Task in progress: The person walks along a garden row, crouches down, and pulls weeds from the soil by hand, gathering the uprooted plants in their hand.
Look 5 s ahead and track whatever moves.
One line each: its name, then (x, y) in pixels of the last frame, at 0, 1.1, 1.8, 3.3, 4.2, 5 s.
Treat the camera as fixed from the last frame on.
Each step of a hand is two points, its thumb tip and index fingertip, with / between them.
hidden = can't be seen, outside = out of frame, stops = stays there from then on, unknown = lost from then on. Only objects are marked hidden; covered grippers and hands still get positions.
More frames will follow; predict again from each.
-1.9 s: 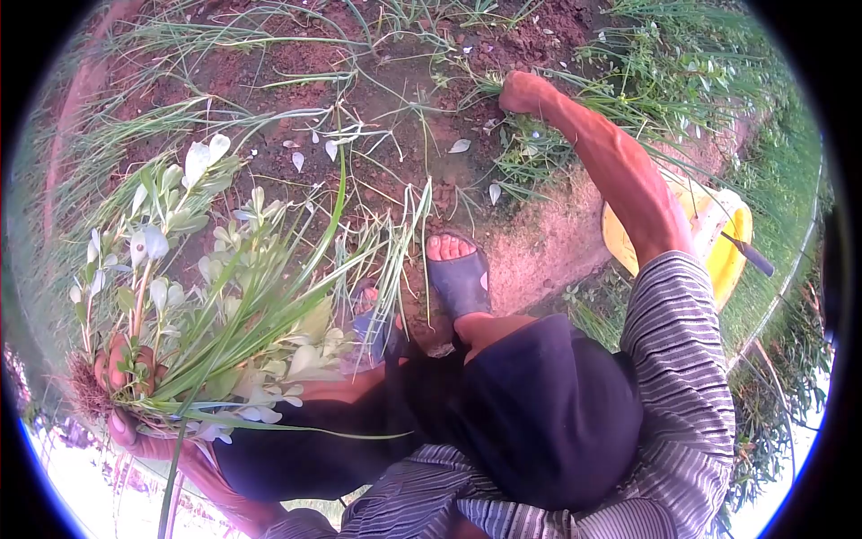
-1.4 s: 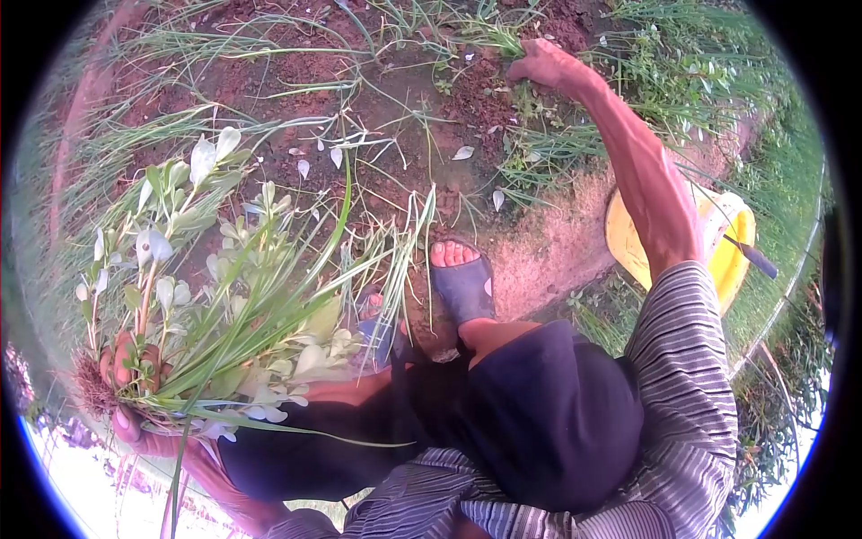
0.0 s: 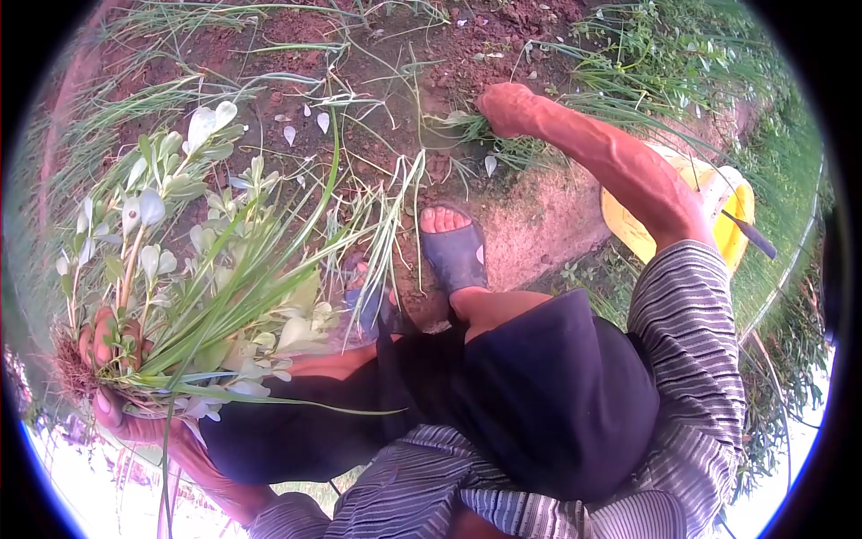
bunch of leafy weeds and grass with roots: (178, 290) (178, 282) (175, 284) (130, 274) (153, 273) (175, 248)
small green weed tuft: (471, 124) (496, 140) (518, 82) hidden hidden hidden
left hand: (105, 400)/(89, 337) (100, 393)/(89, 331) (94, 386)/(86, 324) (47, 372)/(34, 329) (33, 365)/(40, 307) (39, 324)/(57, 271)
right hand: (502, 122)/(499, 117) (521, 140)/(521, 137) (517, 116)/(521, 116) (751, 71)/(754, 84) (593, 77)/(595, 84) (612, 74)/(604, 76)

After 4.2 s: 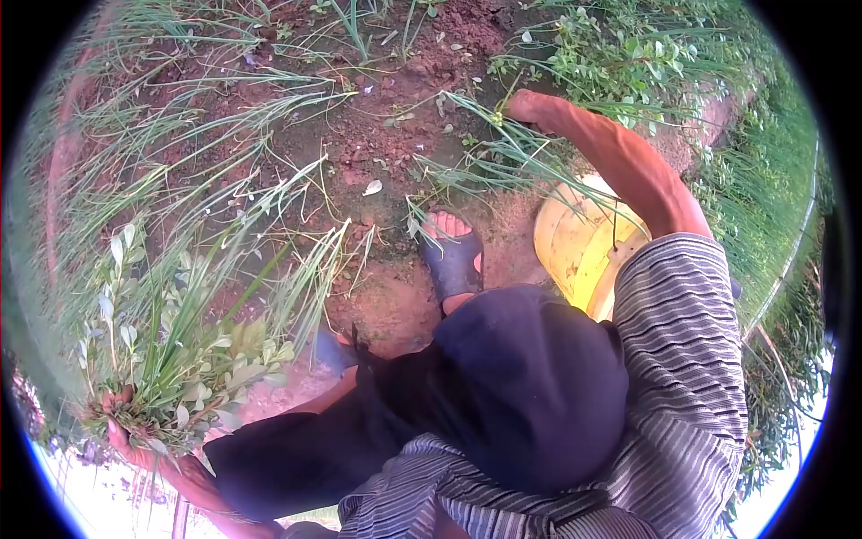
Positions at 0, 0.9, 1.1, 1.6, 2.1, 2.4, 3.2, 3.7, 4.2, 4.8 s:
bunch of leafy weeds and grass with roots: (168, 357) (178, 343) (171, 342) (171, 337) (173, 332) (174, 327) (170, 289) (174, 299) stops
thin green onion seedling: hidden hidden hidden hidden hidden (543, 117) (535, 94) (499, 86) (525, 134) (520, 124)
left hand: (107, 418)/(104, 385) (110, 397)/(112, 365) (110, 397)/(112, 364) (105, 394)/(109, 361) (106, 389)/(109, 353) (105, 386)/(110, 350) (115, 365)/(87, 300) (125, 364)/(108, 310) (133, 366)/(109, 306) (136, 367)/(113, 304)
right hand: (505, 118)/(509, 123) (527, 109)/(523, 109) (519, 113)/(510, 111) (519, 111)/(520, 116) (514, 103)/(515, 102) (511, 107)/(507, 107) (498, 123)/(501, 123) (488, 128)/(490, 120) stops

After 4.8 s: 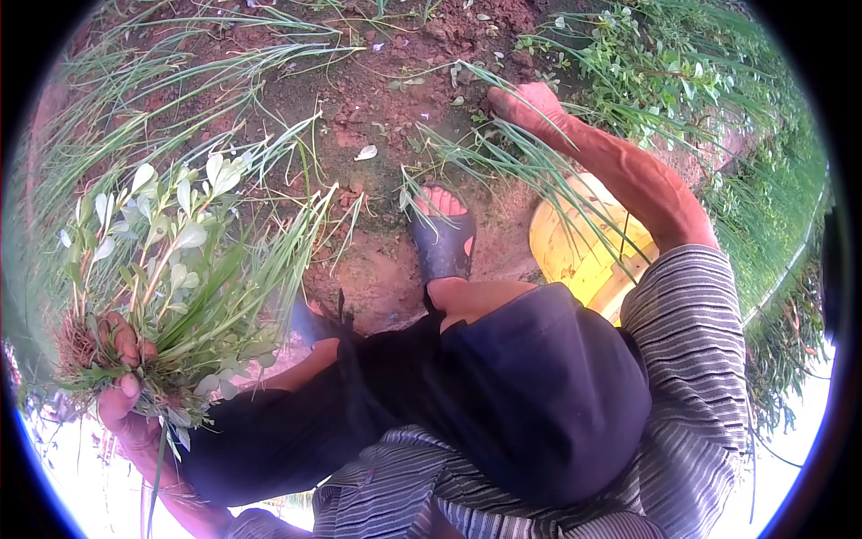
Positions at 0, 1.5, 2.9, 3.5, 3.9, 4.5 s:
bunch of leafy weeds and grass with roots: (162, 299) (178, 297) (185, 302) (180, 294) (184, 293) (190, 290)
thin green onion seedling: (536, 113) (521, 91) (471, 70) (469, 64) (466, 64) (486, 85)
left hand: (130, 381)/(95, 305) (160, 373)/(131, 308) (188, 371)/(151, 304) (185, 362)/(153, 298) (192, 355)/(166, 302) (200, 352)/(173, 302)
right hand: (504, 109)/(502, 101) (522, 109)/(510, 93) (507, 112)/(510, 99) (500, 120)/(487, 91) (498, 120)/(481, 97) (495, 115)/(474, 94)

